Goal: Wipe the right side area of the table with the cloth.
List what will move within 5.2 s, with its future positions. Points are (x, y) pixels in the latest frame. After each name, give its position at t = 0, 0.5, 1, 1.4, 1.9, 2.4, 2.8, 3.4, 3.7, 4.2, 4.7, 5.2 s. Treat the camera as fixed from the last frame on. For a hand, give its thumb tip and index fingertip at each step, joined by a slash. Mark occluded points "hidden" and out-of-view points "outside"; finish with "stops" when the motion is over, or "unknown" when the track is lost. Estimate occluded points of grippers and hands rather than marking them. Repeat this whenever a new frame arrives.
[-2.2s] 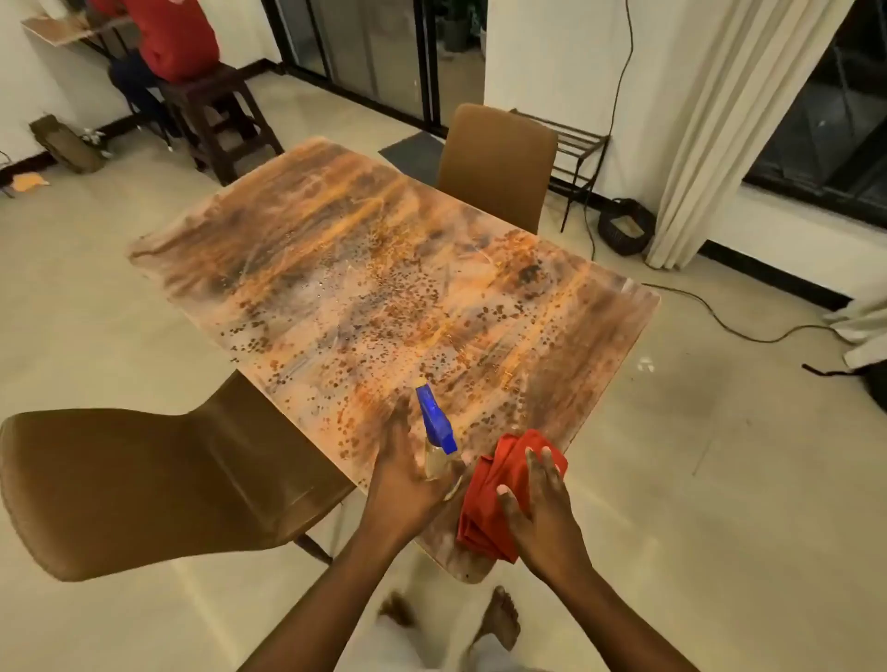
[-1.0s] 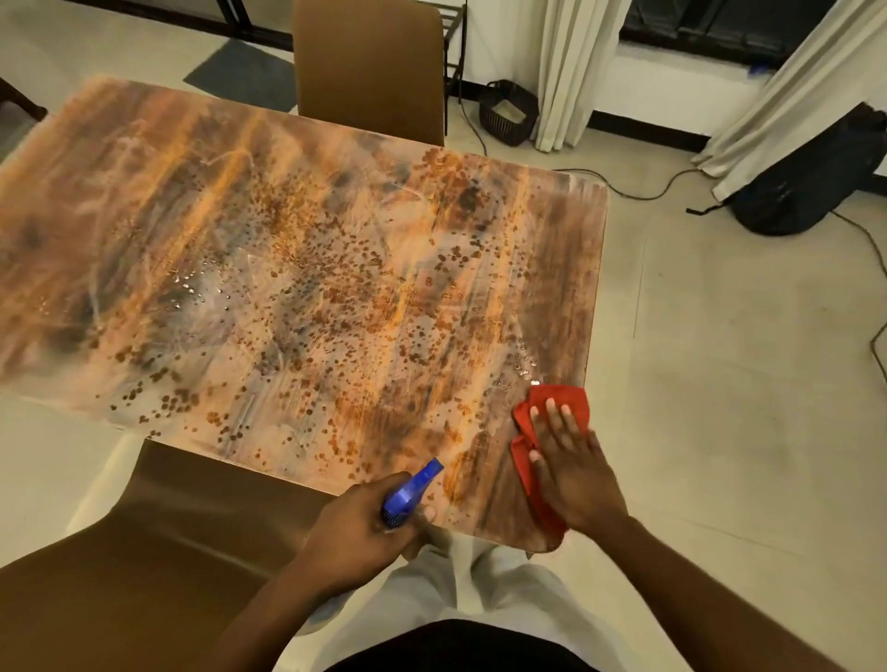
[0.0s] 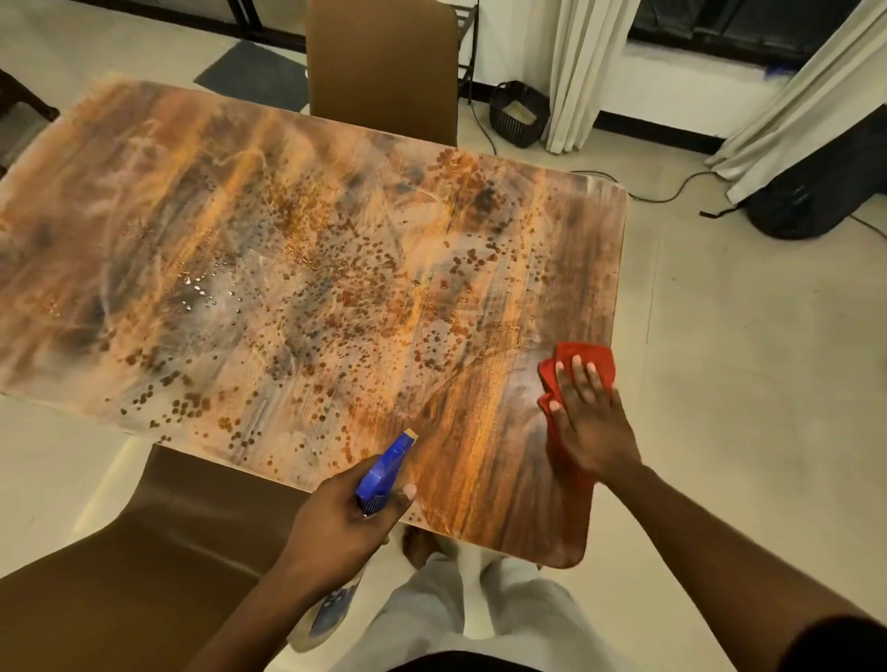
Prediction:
spray bottle with blue nozzle: (367, 506) (362, 477) (400, 448) (434, 386) (490, 327) (496, 319) (465, 314) (471, 309) (466, 320) (462, 315) (475, 325) (417, 407)
red cloth: (577, 388) (428, 422) (554, 401) (567, 267) (520, 414) (593, 214) (483, 246) (571, 266) (588, 180) (433, 287) (588, 248) (519, 203)
left hand: (412, 488)/(403, 482) (402, 462)/(395, 457) (443, 429)/(431, 431) (469, 367)/(458, 373) (519, 313)/(509, 319) (522, 305)/(510, 315) (487, 301)/(485, 300) (495, 292)/(490, 295) (492, 297)/(481, 307) (490, 294)/(480, 309) (501, 306)/(489, 309) (449, 375)/(440, 386)
right hand: (559, 400)/(570, 363) (396, 468)/(386, 427) (550, 442)/(541, 402) (538, 276)/(546, 246) (496, 453)/(467, 424) (583, 235)/(576, 213) (466, 268)/(451, 242) (572, 295)/(557, 268) (563, 188)/(565, 166) (432, 328)/(405, 305) (587, 278)/(573, 249) (489, 222)/(482, 196)

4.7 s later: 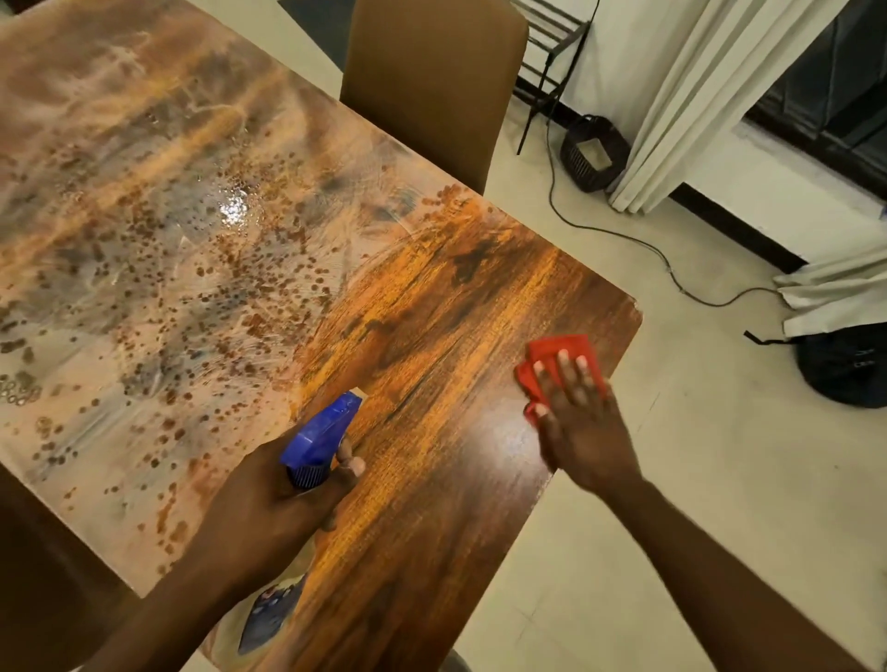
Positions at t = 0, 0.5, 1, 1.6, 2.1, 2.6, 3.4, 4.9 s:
spray bottle with blue nozzle: (308, 478) (153, 583) outside outside outside outside outside outside
red cloth: (560, 374) (502, 286) (268, 576) (340, 411) (89, 483) (350, 536) (251, 562) (321, 364)
left hand: (356, 462)/(348, 453) (228, 544)/(221, 547) (8, 630)/(12, 640) outside outside outside outside outside
right hand: (543, 411)/(543, 367) (457, 296)/(465, 260) (216, 645)/(191, 585) (304, 424)/(336, 377) (47, 536)/(50, 478) (326, 547)/(362, 494) (236, 615)/(242, 549) (294, 361)/(330, 326)

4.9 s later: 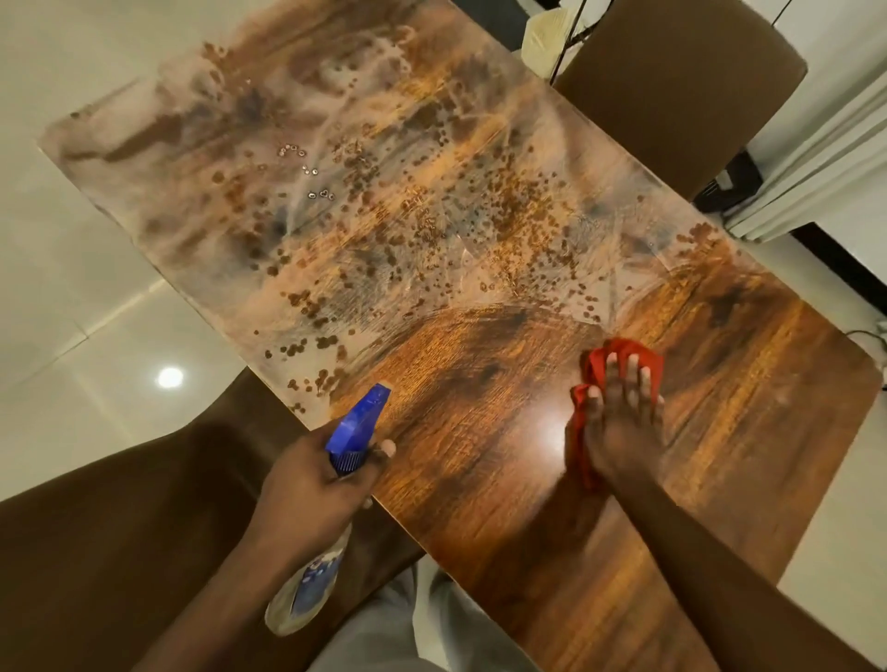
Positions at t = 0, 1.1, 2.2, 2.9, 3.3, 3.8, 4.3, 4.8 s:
spray bottle with blue nozzle: (345, 466) (536, 330) (578, 272) (609, 250) (588, 249) (567, 328) (551, 369) (534, 398)
red cloth: (614, 395) (655, 449) (549, 391) (749, 257) (556, 258) (740, 425) (587, 300) (544, 516)
left hand: (389, 437)/(371, 452) (581, 324)/(569, 325) (624, 275)/(589, 283) (644, 251)/(642, 250) (622, 252)/(615, 250) (619, 315)/(572, 332) (604, 361)/(586, 342) (592, 388)/(557, 375)
right hand: (593, 390)/(614, 358) (637, 473)/(649, 433) (525, 419)/(516, 377) (712, 241)/(740, 224) (511, 292)/(515, 255) (718, 442)/(735, 409) (554, 306)/(561, 274) (527, 547)/(523, 496)

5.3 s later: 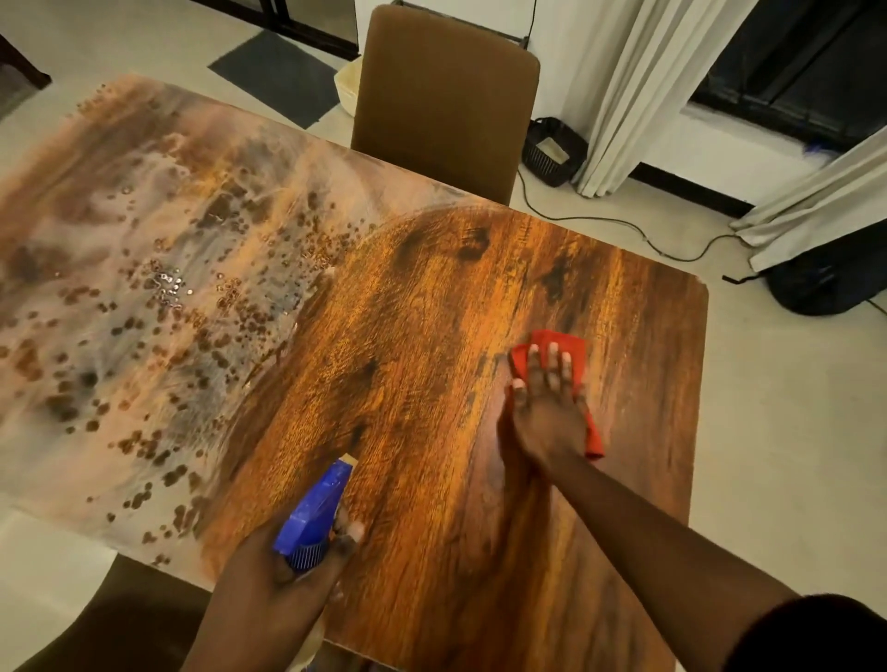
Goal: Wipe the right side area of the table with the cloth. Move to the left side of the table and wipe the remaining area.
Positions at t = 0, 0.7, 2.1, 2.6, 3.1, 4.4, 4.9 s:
spray bottle with blue nozzle: (305, 560) outside hidden hidden hidden outside outside
red cloth: (553, 381) (482, 573) outside hidden outside (236, 571) (22, 476)
left hand: (360, 539)/(342, 529) (371, 651)/(357, 630) unknown
right hand: (524, 381)/(545, 348) (463, 621)/(469, 559) outside unknown

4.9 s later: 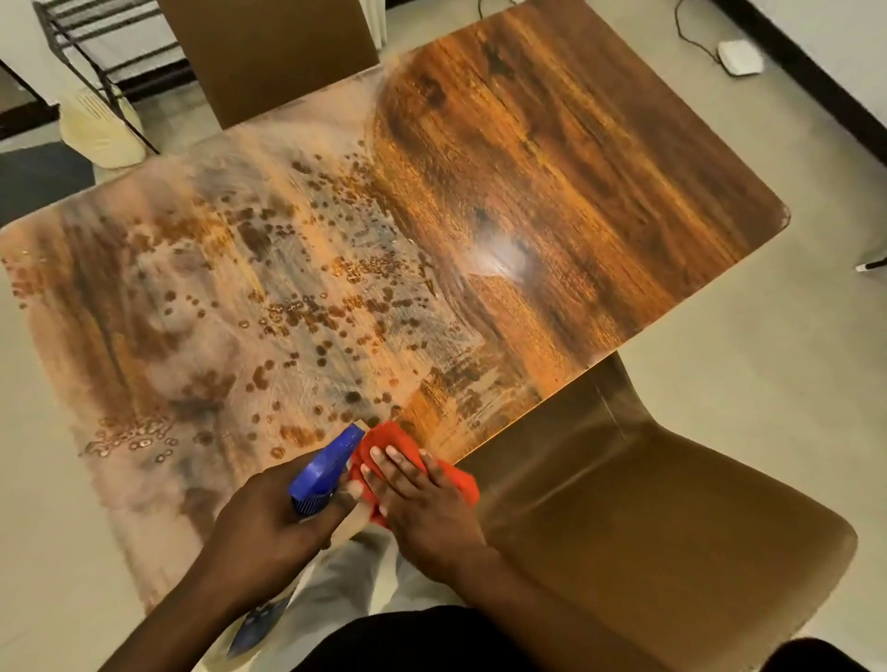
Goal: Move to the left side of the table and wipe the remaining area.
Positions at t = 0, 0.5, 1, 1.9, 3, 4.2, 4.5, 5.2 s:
spray bottle with blue nozzle: (309, 506) (346, 491) (324, 460) (194, 463) (163, 385) (175, 244) (168, 236) (215, 191)
red cloth: (405, 468) (625, 311) (418, 430) (408, 323) (387, 253) (376, 176) (286, 289) (513, 180)
left hand: (355, 487)/(345, 496) (393, 469)/(364, 498) (370, 440)/(359, 446) (234, 408)/(245, 429) (204, 343)/(210, 365) (211, 206)/(217, 212) (204, 195)/(209, 214) (240, 151)/(250, 199)
right hand: (380, 512)/(370, 465) (607, 315)/(621, 289) (368, 474)/(356, 430) (367, 350)/(366, 305) (356, 264)/(376, 231) (351, 182)/(367, 155) (247, 341)/(238, 307) (492, 172)/(512, 154)

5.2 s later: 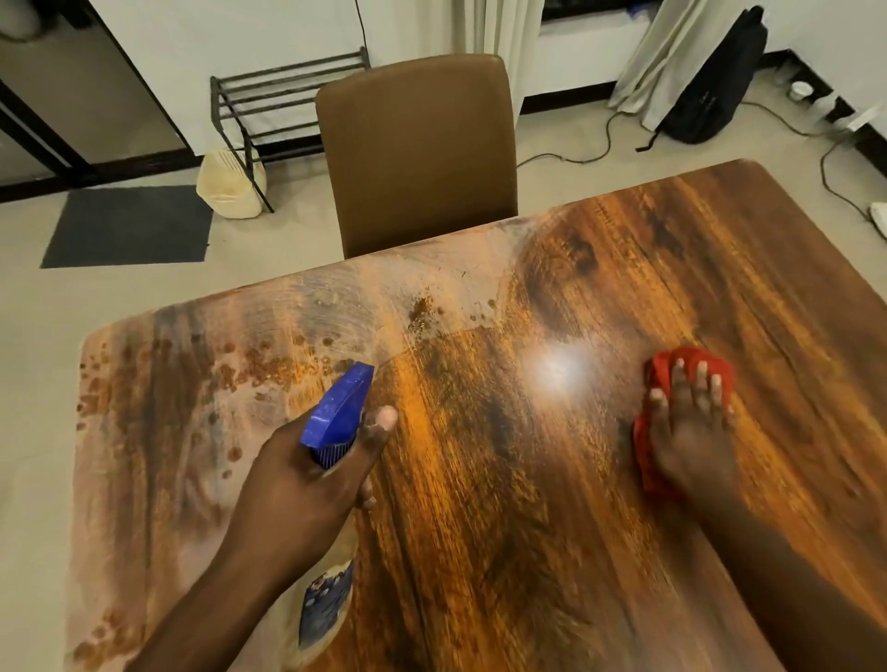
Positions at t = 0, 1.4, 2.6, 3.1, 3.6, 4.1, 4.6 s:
spray bottle with blue nozzle: (330, 457) (415, 320) hidden hidden outside outside outside
red cloth: (682, 405) (649, 340) hidden hidden (336, 617) (512, 369) (290, 298)
left hand: (378, 416)/(370, 453) (463, 282)/(444, 332) unknown
right hand: (658, 392)/(681, 365) (629, 327)/(648, 302) unknown

